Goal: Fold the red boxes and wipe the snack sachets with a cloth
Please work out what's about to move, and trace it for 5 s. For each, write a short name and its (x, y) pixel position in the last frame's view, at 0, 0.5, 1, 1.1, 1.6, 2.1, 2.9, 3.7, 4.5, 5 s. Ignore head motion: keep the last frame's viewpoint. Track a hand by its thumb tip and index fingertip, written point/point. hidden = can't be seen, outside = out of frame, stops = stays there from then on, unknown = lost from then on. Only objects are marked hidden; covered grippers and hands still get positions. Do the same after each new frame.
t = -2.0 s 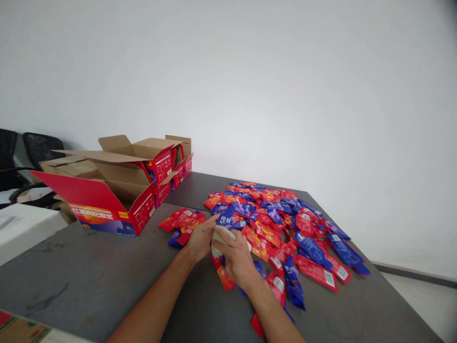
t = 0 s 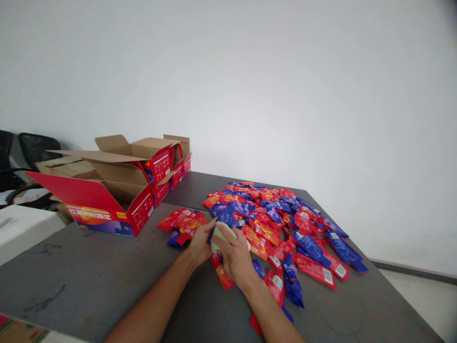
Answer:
pale green cloth: (221, 236) (232, 231) (237, 230) (237, 230) (234, 232) (220, 241) (222, 236) (227, 235) (223, 235) (232, 228)
blue snack sachet: (223, 222) (219, 228) (200, 222) (199, 222) (194, 226) stops
red snack sachet: (223, 273) (223, 273) (223, 273) (223, 273) (221, 266) (207, 249) (219, 216) (215, 236) (215, 233) (220, 240)
left hand: (219, 220)/(227, 222) (219, 220)/(223, 214) (202, 227)/(204, 215) (209, 229)/(210, 223) (214, 241)/(218, 234) (214, 222)/(214, 218) (217, 219)/(219, 208) (220, 221)/(227, 214) (220, 218)/(228, 218) (222, 222)/(228, 220)
right hand: (225, 248)/(211, 237) (235, 242)/(225, 230) (240, 239)/(233, 227) (240, 240)/(233, 228) (237, 241)/(229, 231) (223, 251)/(212, 240) (224, 247)/(212, 235) (228, 247)/(217, 236) (225, 246)/(215, 234) (233, 240)/(223, 228)

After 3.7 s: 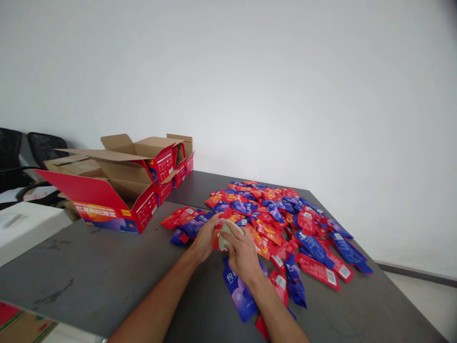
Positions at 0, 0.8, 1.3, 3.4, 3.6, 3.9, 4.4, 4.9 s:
red snack sachet: (218, 234) (218, 231) (223, 238) (214, 252) stops
blue snack sachet: (239, 293) (239, 293) (239, 293) (218, 235) (219, 236) (220, 237) (224, 240) (222, 234)
left hand: (223, 220)/(229, 213) (223, 217)/(230, 216) (224, 221)/(231, 218) (219, 218)/(222, 222) unknown
right hand: (231, 246)/(219, 234) (228, 244)/(218, 233) (235, 239)/(226, 227) (229, 246)/(220, 235) (233, 237)/(229, 225) (229, 245)/(218, 232) (237, 241)/(226, 228) (236, 244)/(225, 231)

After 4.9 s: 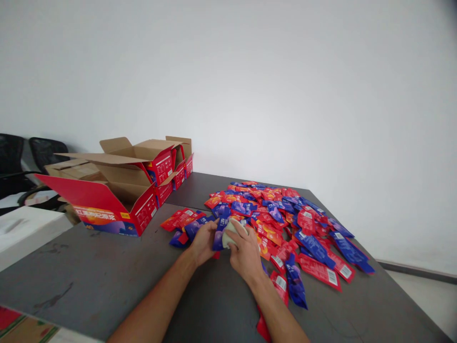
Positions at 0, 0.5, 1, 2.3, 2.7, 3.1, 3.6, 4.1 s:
pale green cloth: (232, 233) (239, 227) (237, 227) (220, 246) (219, 244) (230, 238) (237, 234) (230, 234)
blue snack sachet: (221, 235) (221, 227) (227, 240) (198, 225) (185, 217) (188, 233) stops
left hand: (223, 228)/(230, 219) (222, 223)/(223, 218) (224, 222)/(235, 223) (206, 242)/(210, 228) (189, 234)/(195, 222) (208, 230)/(212, 220) (226, 230)/(229, 225) (229, 246)/(234, 219)
right hand: (235, 245)/(224, 232) (240, 236)/(235, 224) (239, 238)/(230, 226) (225, 252)/(216, 241) (224, 250)/(215, 241) (233, 243)/(227, 233) (241, 239)/(236, 229) (235, 244)/(225, 231)

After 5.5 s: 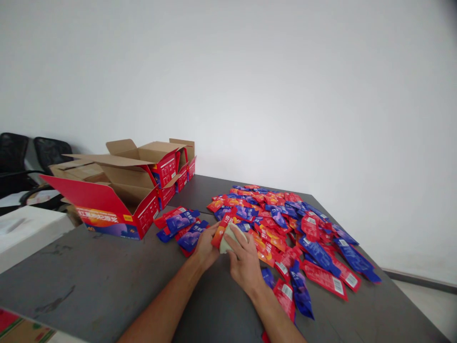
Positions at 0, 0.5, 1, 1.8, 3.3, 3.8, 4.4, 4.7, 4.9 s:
pale green cloth: (231, 238) (242, 232) (239, 238) (246, 239) (245, 230) (240, 232) (235, 237) (232, 240) (233, 240)
red snack sachet: (223, 231) (231, 239) (230, 224) (206, 228) stops
blue snack sachet: hidden hidden hidden (239, 230) (235, 248) (229, 243) (226, 237) stops
left hand: (226, 227)/(231, 221) (231, 228)/(239, 229) (230, 230)/(229, 218) (234, 245)/(242, 230) (231, 223)/(245, 225) (232, 226)/(236, 221) (230, 228)/(228, 219) (230, 223)/(239, 224) (228, 225)/(232, 219)
right hand: (233, 249)/(223, 236) (243, 243)/(234, 228) (242, 249)/(231, 235) (250, 246)/(243, 235) (247, 242)/(237, 229) (243, 244)/(234, 230) (238, 245)/(232, 231) (235, 250)/(224, 238) (237, 251)/(225, 237)

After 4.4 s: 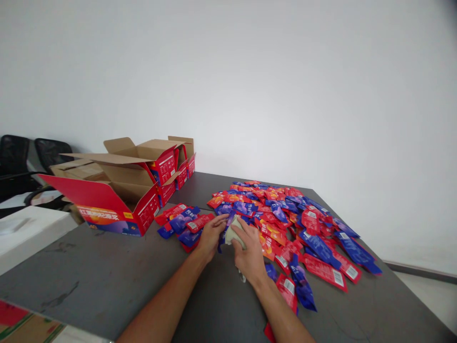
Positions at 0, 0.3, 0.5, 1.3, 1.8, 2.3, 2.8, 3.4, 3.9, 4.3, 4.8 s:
pale green cloth: (234, 232) (232, 235) (233, 235) (243, 233) (250, 231) (248, 232) (246, 232) (228, 237) (242, 228) (233, 235) (241, 229)
blue snack sachet: (225, 232) (228, 231) (228, 231) (225, 213) (194, 219) (191, 224) stops
red snack sachet: hidden hidden hidden (234, 224) (234, 224) (234, 224) (234, 224) (230, 219) (234, 240) (232, 223) (227, 224)
left hand: (229, 224)/(228, 215) (229, 218)/(238, 219) (228, 220)/(232, 214) (224, 221)/(228, 211) (212, 218)/(217, 211) (235, 238)/(237, 235) (230, 230)/(235, 230) (227, 216)/(235, 216) (230, 218)/(245, 220) (225, 216)/(236, 218) (227, 226)/(225, 211)
right hand: (237, 239)/(231, 227) (234, 245)/(223, 233) (237, 245)/(225, 233) (246, 244)/(235, 231) (253, 239)/(245, 228) (251, 242)/(243, 230) (250, 241)/(241, 229) (226, 247)/(223, 234) (242, 236)/(235, 224) (236, 243)/(226, 231) (242, 234)/(238, 224)

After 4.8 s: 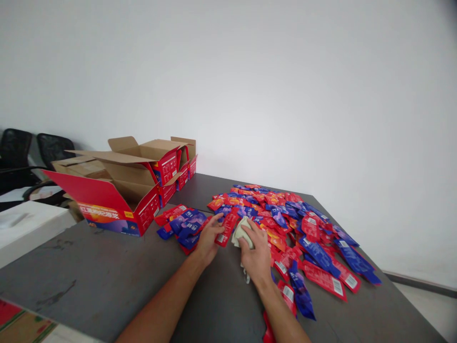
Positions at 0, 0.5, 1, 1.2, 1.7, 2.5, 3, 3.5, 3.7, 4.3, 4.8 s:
pale green cloth: (241, 232) (228, 241) (232, 238) (233, 239) (247, 236) (272, 241) (269, 240) (257, 244) (251, 246) (253, 245) (263, 243)
red snack sachet: (228, 228) (228, 226) (238, 225) (237, 224) (213, 213) (210, 224) stops
red snack sachet: hidden hidden hidden hidden hidden (253, 237) (243, 233) (245, 230) (251, 233) (250, 237) (245, 236)
left hand: (227, 229)/(225, 214) (223, 219)/(233, 222) (230, 225)/(238, 230) (230, 225)/(238, 230) (215, 224)/(217, 212) (261, 257)/(271, 245) (244, 227)/(245, 232) (256, 250)/(253, 224) (254, 263)/(259, 228) (250, 248)/(258, 232) (245, 234)/(241, 221)
right hand: (242, 238)/(239, 228) (231, 250)/(221, 237) (235, 247)/(224, 233) (236, 250)/(224, 236) (251, 242)/(243, 232) (276, 247)/(269, 236) (272, 247)/(266, 235) (261, 254)/(252, 241) (257, 255)/(245, 242) (257, 253)/(245, 239) (265, 249)/(259, 237)

